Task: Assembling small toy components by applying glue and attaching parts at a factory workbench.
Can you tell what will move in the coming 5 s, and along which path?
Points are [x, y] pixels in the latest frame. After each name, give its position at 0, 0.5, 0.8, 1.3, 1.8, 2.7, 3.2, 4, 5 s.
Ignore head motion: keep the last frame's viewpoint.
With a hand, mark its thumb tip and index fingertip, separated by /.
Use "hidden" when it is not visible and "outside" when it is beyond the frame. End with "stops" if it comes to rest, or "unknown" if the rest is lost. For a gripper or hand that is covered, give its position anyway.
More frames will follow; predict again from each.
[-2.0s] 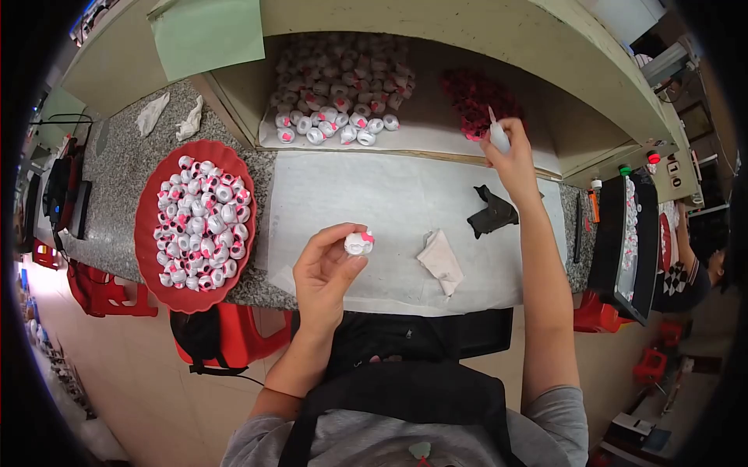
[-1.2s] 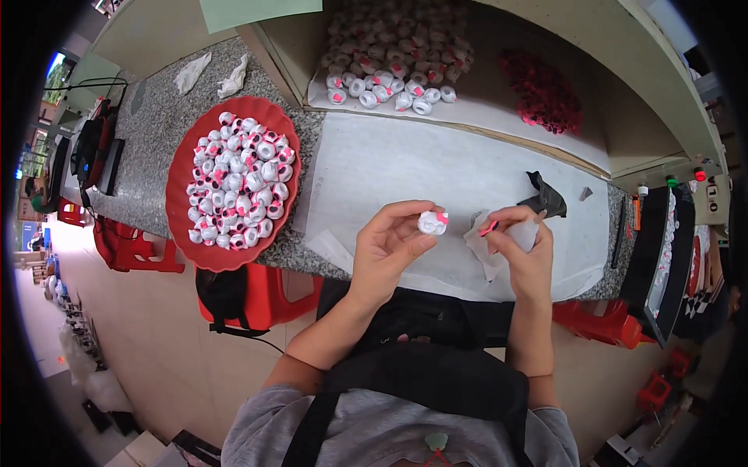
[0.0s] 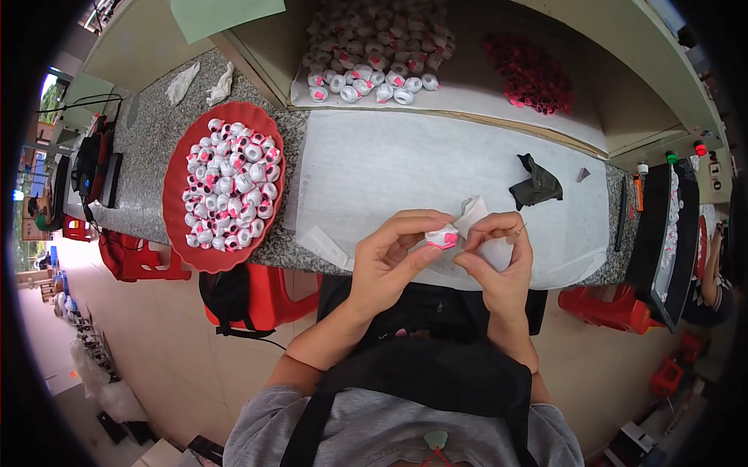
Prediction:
translucent glue bottle: [496, 252] [488, 257] [487, 260] [488, 259] [490, 249] [483, 239] [519, 245] [530, 302] [518, 314]
white toy head with pink bow: [442, 237] [452, 253] [451, 257] [453, 256] [454, 245] hidden hidden hidden hidden
pink toy sunglasses: [439, 246] [449, 261] [449, 267] [451, 265] hidden hidden hidden hidden hidden
white toy head with pink bow: [430, 82] [430, 82] [430, 82] [430, 82] [430, 82] [430, 82] [454, 84] [436, 233] [439, 237]
left hand: [437, 253]/[439, 223] [440, 264]/[448, 241] [439, 267]/[446, 248] [439, 270]/[448, 246] [437, 261]/[445, 238] [269, 176]/[249, 147] [449, 92]/[454, 83] [438, 254]/[433, 212] [439, 257]/[435, 214]
right hand: [457, 255]/[473, 231] [447, 268]/[456, 237] [445, 277]/[457, 246] [448, 269]/[454, 238] [453, 257]/[456, 225] [460, 248]/[472, 197] [514, 259]/[518, 229] [501, 326]/[545, 285] [491, 332]/[532, 303]

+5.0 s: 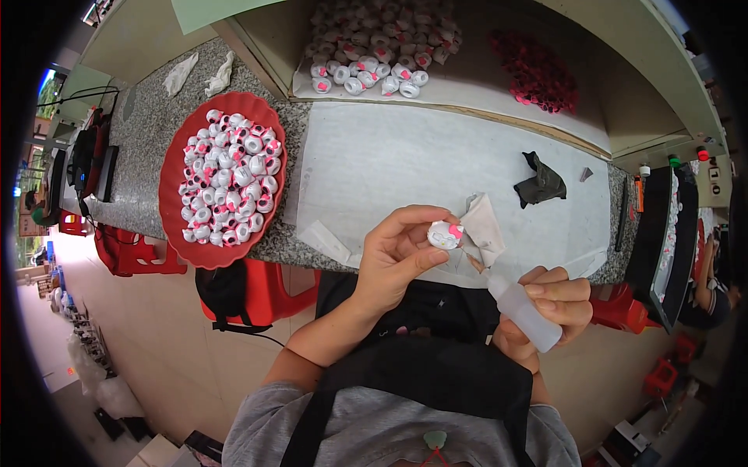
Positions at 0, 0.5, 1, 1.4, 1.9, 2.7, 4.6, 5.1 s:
translucent glue bottle: [526, 315] [522, 316] [521, 316] [525, 313] [547, 113] [557, 132] [503, 256] [498, 256]
white toy head with pink bow: [445, 235] [449, 237] [453, 242] [453, 238] [388, 201] [420, 204] [461, 251] [459, 244]
pink toy sunglasses: hidden hidden hidden hidden hidden [512, 120] [461, 260] [455, 252]
left hand: [446, 256]/[442, 211] [449, 258]/[447, 215] [453, 263]/[456, 229] [453, 258]/[459, 227] [398, 221]/[386, 185] [424, 227]/[414, 184] [449, 263]/[464, 240] [446, 259]/[456, 230]
right hand: [499, 334]/[540, 304] [500, 319]/[540, 304] [485, 316]/[534, 307] [501, 330]/[543, 303] [534, 118]/[539, 99] [527, 128]/[525, 122] [461, 266]/[468, 236] [457, 256]/[457, 225]

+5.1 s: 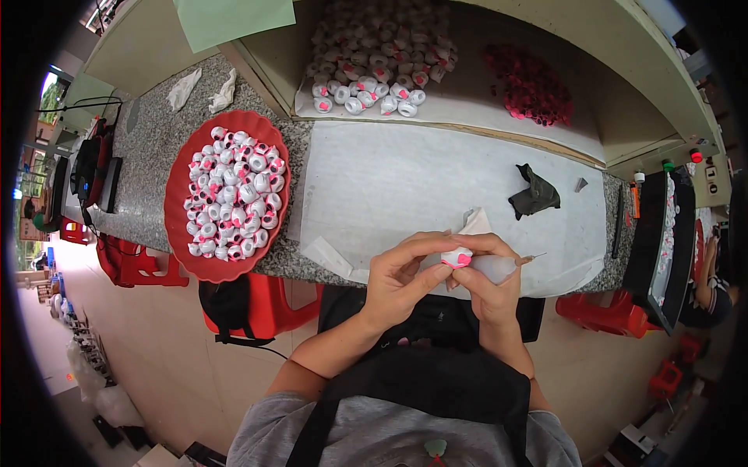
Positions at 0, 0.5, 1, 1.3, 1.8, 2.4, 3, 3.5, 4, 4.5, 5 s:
translucent glue bottle: [494, 267] [492, 263] [497, 256] [484, 253] [502, 252] [520, 256] [563, 253] [519, 310] [512, 316] [516, 319] [514, 323]
white toy head with pink bow: [457, 257] [456, 252] [461, 255] [410, 240] hidden hidden hidden hidden hidden hidden hidden
left hand: [445, 272]/[453, 244] [444, 267]/[451, 240] [448, 272]/[455, 250] [410, 252]/[410, 228] [383, 139]/[392, 112] [426, 72]/[431, 61] [448, 250]/[450, 225] [434, 258]/[433, 217] [441, 263]/[438, 223] stops
right hand: [456, 268]/[455, 238] [458, 265]/[457, 235] [462, 262]/[467, 233] [448, 254]/[461, 200] [491, 264]/[501, 236] [509, 266]/[521, 241] [564, 262]/[572, 239] [488, 335]/[534, 296] [474, 335]/[526, 305] [488, 336]/[529, 308] [490, 328]/[528, 313]

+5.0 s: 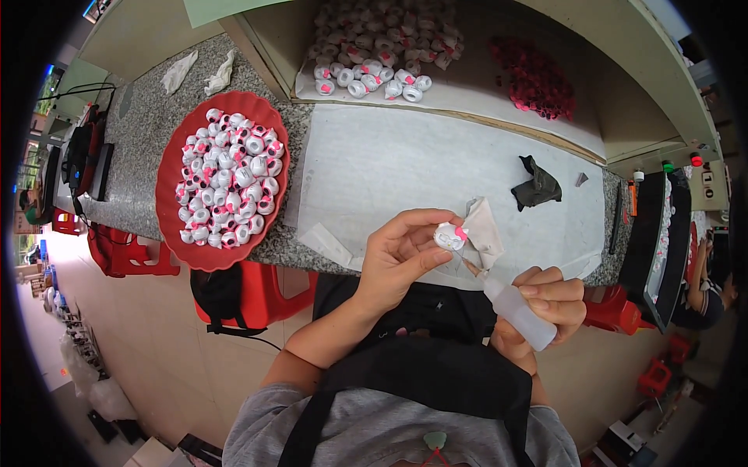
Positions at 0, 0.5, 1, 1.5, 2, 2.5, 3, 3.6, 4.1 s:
translucent glue bottle: [521, 315] [528, 313] [516, 315] [552, 235] [507, 79] [532, 215] [511, 243] [500, 261] [508, 265]
white toy head with pink bow: [450, 236] [452, 240] [451, 243] [402, 203] [414, 211] [434, 212] [459, 231] [462, 251] [470, 259]
pink toy sunglasses: hidden hidden hidden hidden hidden [479, 210] [460, 240] [457, 260] [470, 268]
left hand: [448, 256]/[446, 215] [451, 260]/[449, 220] [450, 263]/[454, 230] [408, 225]/[399, 189] [418, 232]/[408, 191] [435, 231]/[432, 196] [450, 248]/[460, 220] [450, 267]/[457, 237] [460, 267]/[469, 249]
right hand: [499, 319]/[536, 305] [498, 321]/[540, 302] [477, 318]/[530, 306] [533, 233]/[563, 222] [499, 82]/[512, 74] [494, 217]/[500, 209] [474, 245]/[477, 239] [454, 269]/[462, 230] [466, 274]/[472, 244]

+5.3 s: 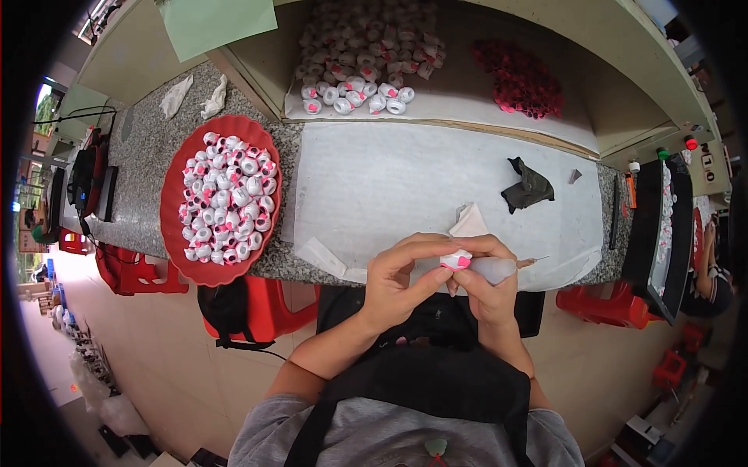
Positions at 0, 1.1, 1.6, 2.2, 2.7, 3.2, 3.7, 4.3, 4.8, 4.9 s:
translucent glue bottle: [493, 270] [503, 265] [499, 266] [495, 261] [487, 261] [493, 264] [480, 247] [505, 258] [534, 244] [549, 245]
white toy head with pink bow: [456, 259] [470, 264] [466, 263] [461, 258] [442, 250] [452, 253] hidden hidden hidden hidden
pink toy sunglasses: [452, 267] [465, 272] [461, 273] [457, 267] [438, 258] hidden hidden hidden hidden hidden
white toy head with pink bow: hidden hidden hidden hidden hidden hidden hidden hidden [469, 166] [459, 193]
left hand: [447, 273]/[455, 247] [456, 277]/[467, 255] [450, 275]/[462, 252] [450, 272]/[457, 249] [434, 263]/[438, 239] [440, 266]/[445, 242] [217, 224]/[190, 203] [433, 71]/[438, 62] [459, 165]/[469, 152] [452, 203]/[463, 184]
right hand: [458, 270]/[455, 240] [476, 276]/[467, 246] [471, 277]/[461, 245] [470, 269]/[464, 240] [446, 266]/[451, 236] [452, 267]/[467, 245] [448, 252]/[458, 205] [498, 266]/[505, 243] [533, 255]/[531, 222] [541, 253]/[545, 227]

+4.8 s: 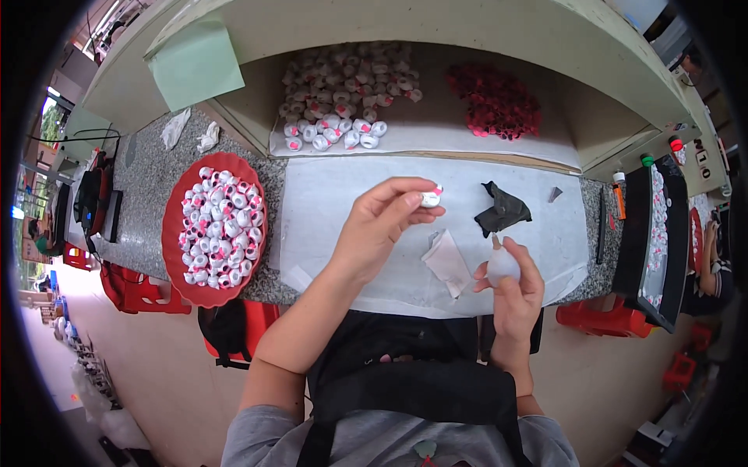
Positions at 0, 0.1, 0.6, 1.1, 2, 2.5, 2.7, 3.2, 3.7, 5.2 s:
translucent glue bottle: [503, 267] [517, 268] [477, 333] [463, 339] [467, 344] [466, 344] [464, 345] [472, 337] [506, 129] [476, 277]
white toy head with pink bow: [429, 197] [420, 224] [401, 268] [400, 271] [407, 275] [411, 277] [411, 279] [406, 269] [361, 249] [404, 264]
left hand: [418, 197]/[430, 183] [413, 234]/[425, 215] [401, 286]/[395, 249] [401, 289]/[395, 251] [404, 293]/[403, 258] [409, 296]/[406, 261] [410, 296]/[408, 264] [405, 287]/[402, 257] [368, 266]/[356, 234] [405, 279]/[399, 250]
right hand: [501, 278]/[499, 246] [507, 277]/[513, 250] [447, 348]/[490, 319] [433, 353]/[479, 326] [445, 349]/[484, 329] [445, 348]/[482, 332] [442, 349]/[479, 332] [444, 338]/[480, 328] [495, 134]/[500, 115] [440, 285]/[448, 273]

